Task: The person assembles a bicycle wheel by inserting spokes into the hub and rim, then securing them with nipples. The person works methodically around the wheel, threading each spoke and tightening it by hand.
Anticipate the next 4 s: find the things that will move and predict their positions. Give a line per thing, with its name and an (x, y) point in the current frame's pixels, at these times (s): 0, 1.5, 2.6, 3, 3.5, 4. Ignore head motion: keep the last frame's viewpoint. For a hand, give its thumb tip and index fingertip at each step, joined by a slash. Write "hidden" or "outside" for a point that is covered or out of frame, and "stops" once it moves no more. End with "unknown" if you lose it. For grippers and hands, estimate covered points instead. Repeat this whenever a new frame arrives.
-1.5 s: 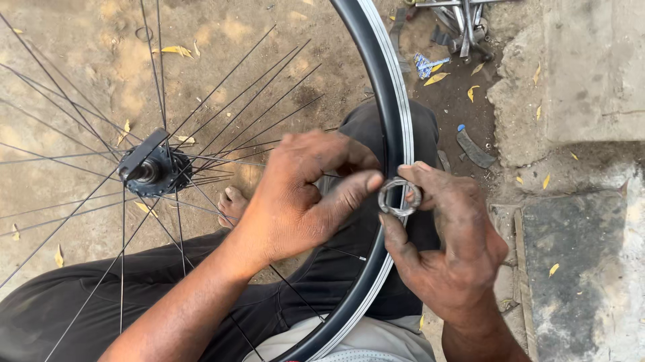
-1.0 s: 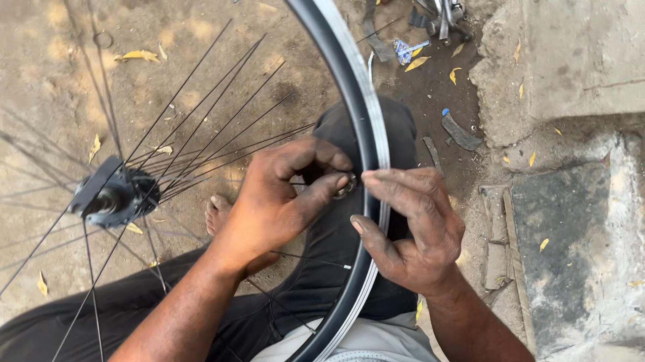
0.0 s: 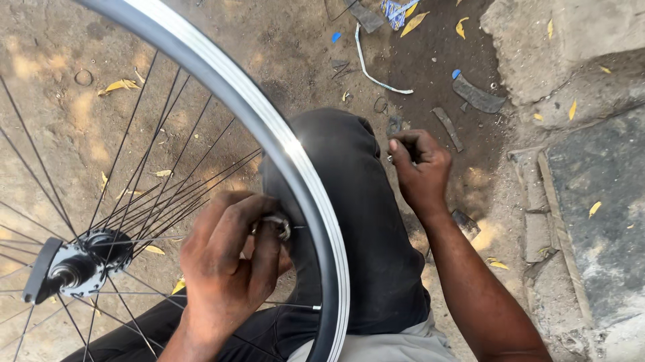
bicycle wheel: (81, 266) (77, 219) (67, 237) (71, 258) (99, 314) (99, 314)
ring-shaped metal spoke wrench: (276, 225) hidden hidden (219, 246) (190, 256) (140, 247)
bent black spoke: (344, 12) hidden hidden outside hidden outside
small silver spoke nipple: (390, 158) hidden hidden hidden (408, 149) hidden
left hand: (267, 222)/(270, 205) (267, 182)/(246, 183) (273, 182)/(246, 190) (248, 205)/(217, 207) (162, 228)/(194, 198) (114, 236)/(135, 209)
right hand: (393, 142)/(394, 141) (370, 73)/(374, 69) (366, 24)/(370, 12) (358, 53)/(366, 42) (374, 174)/(370, 155) (227, 192)/(213, 176)

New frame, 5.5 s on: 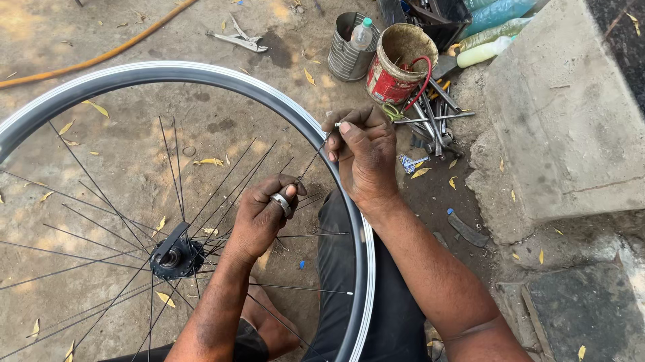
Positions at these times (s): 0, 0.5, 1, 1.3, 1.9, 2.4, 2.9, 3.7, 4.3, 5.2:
ring-shaped metal spoke wrench: (282, 204) (276, 202) (280, 203) (275, 202) (280, 207) (299, 209) (299, 207) (279, 201) (271, 198) (271, 199)
bent black spoke: (310, 163) (306, 162) (305, 169) (306, 167) (311, 174) (315, 179) (315, 178) (301, 162) (291, 155) (295, 154)
small silver spoke nipple: (338, 125) (334, 121) hidden hidden hidden hidden hidden (324, 111) (307, 109) (310, 113)
left hand: (295, 188)/(303, 193) (287, 186)/(297, 191) (293, 187)/(302, 192) (289, 186)/(298, 190) (293, 194)/(301, 194) (307, 195)/(314, 195) (305, 193)/(314, 193) (288, 184)/(299, 190) (281, 182)/(292, 189) (279, 181)/(290, 186)
right hand: (344, 125)/(351, 120) (339, 126)/(331, 115) (343, 129)/(334, 120) (342, 129)/(338, 124) (338, 134)/(340, 129) (344, 133)/(348, 137) (344, 134)/(343, 134) (324, 147)/(341, 108) (305, 160)/(311, 115) (475, 91)/(497, 52)

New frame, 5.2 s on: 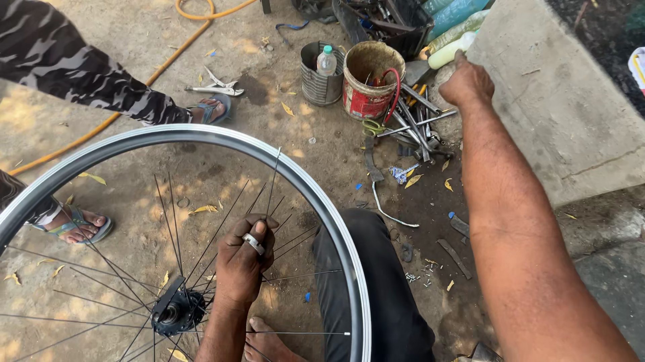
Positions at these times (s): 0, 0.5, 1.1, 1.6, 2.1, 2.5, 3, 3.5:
bicycle wheel: (178, 311) (178, 311) (178, 311) (178, 311) (207, 293) (199, 290) stops
ring-shaped metal spoke wrench: (254, 243) (285, 234) (285, 220) (299, 250) (252, 251) (289, 271) (348, 291) (349, 286)
bent black spoke: (271, 194) (306, 192) (311, 170) (430, 305) (381, 278) (374, 274) (375, 271) (388, 274)
small silver spoke nipple: (279, 152) (325, 148) (328, 125) hidden hidden hidden hidden hidden
left hand: (259, 225)/(272, 226) (291, 217)/(304, 222) (290, 205)/(305, 209) (305, 244)/(294, 245) (281, 231)/(239, 241) (300, 272)/(313, 251) (351, 290)/(356, 274) (354, 288)/(360, 267)
right hand: (447, 93)/(461, 52) (454, 80)/(455, 45) (370, 185)/(365, 173) (376, 213)/(370, 213) (341, 238)/(339, 236) (340, 239)/(337, 231) (344, 236)/(339, 226) (355, 234)/(350, 225)

